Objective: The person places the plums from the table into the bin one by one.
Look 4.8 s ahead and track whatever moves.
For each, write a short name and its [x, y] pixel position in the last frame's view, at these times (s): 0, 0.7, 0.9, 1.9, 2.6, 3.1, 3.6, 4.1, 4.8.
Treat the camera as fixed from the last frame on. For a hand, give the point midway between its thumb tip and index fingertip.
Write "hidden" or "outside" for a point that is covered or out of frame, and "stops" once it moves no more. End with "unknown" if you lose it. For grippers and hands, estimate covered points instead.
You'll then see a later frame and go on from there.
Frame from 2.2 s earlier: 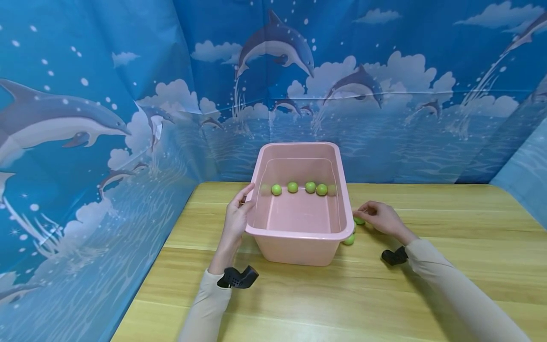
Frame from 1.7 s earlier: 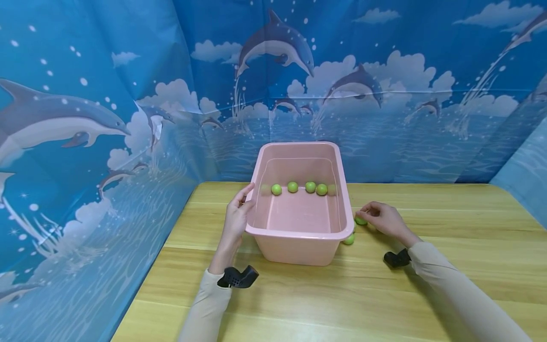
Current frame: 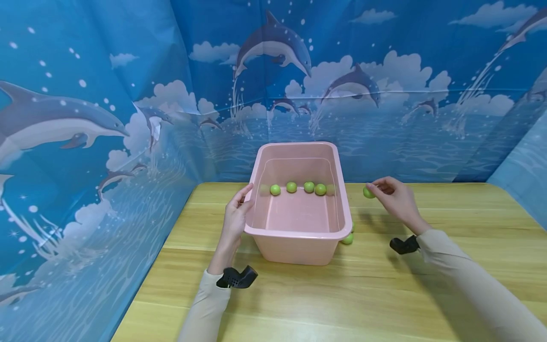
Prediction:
green plum: [369, 192] [368, 175] [366, 170] [342, 154] [328, 155] [321, 159] [317, 162] [285, 195] [285, 195]
right hand: [378, 187] [379, 166] [377, 162] [354, 146] [340, 147] [331, 153] [326, 159] [330, 160] [348, 161]

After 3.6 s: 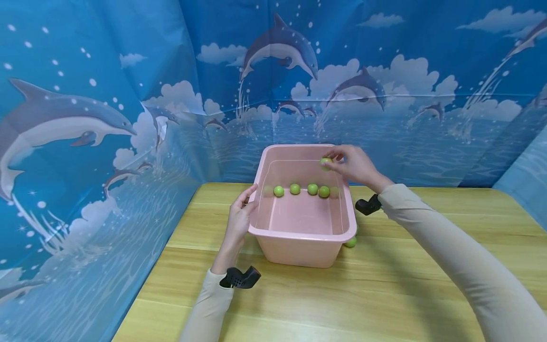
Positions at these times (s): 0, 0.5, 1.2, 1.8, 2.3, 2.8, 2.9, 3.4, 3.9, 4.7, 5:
green plum: [326, 163] [293, 196] stops
green plum: hidden hidden hidden hidden hidden hidden hidden [357, 231] [361, 231] [368, 229] [369, 227]
right hand: [331, 161] [335, 162] [353, 164] [359, 192] [359, 212] [360, 221] [360, 221] [361, 223] [365, 225] [375, 224] [378, 222]

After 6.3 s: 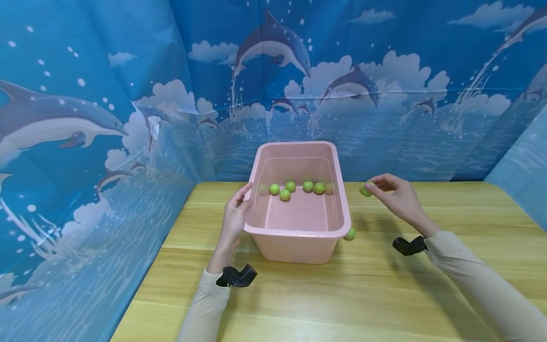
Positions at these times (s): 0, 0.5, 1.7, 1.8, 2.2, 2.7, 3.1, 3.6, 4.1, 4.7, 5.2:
green plum: [366, 190] [363, 174] [333, 151] [332, 152] [324, 153] [321, 156] [317, 196] stops
right hand: [375, 185] [373, 171] [340, 151] [338, 152] [331, 154] [328, 155] [331, 156] [341, 157] [353, 176] [352, 215] [351, 228]

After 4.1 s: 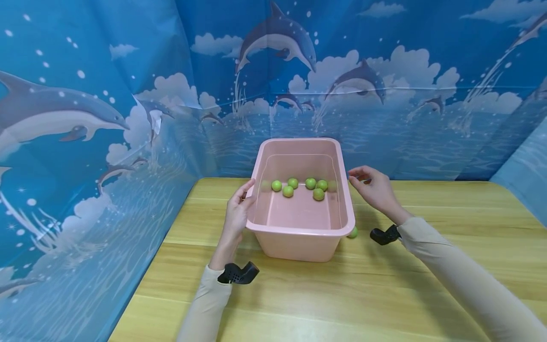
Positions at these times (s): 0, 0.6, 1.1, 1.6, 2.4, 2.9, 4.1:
green plum: [352, 232] [352, 232] [352, 232] [353, 231] [359, 234] [367, 227] [375, 193]
right hand: [358, 175] [355, 214] [354, 227] [356, 231] [364, 234] [371, 226] [381, 191]

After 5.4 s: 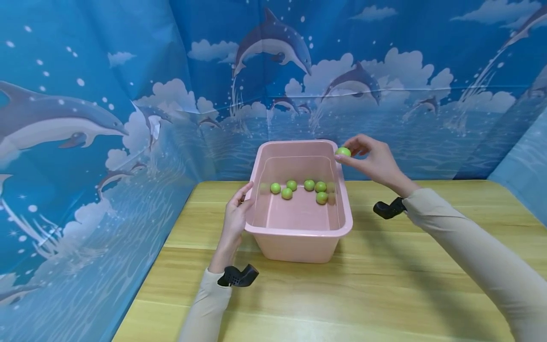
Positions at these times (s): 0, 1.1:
green plum: [343, 154] [321, 157]
right hand: [349, 154] [328, 157]

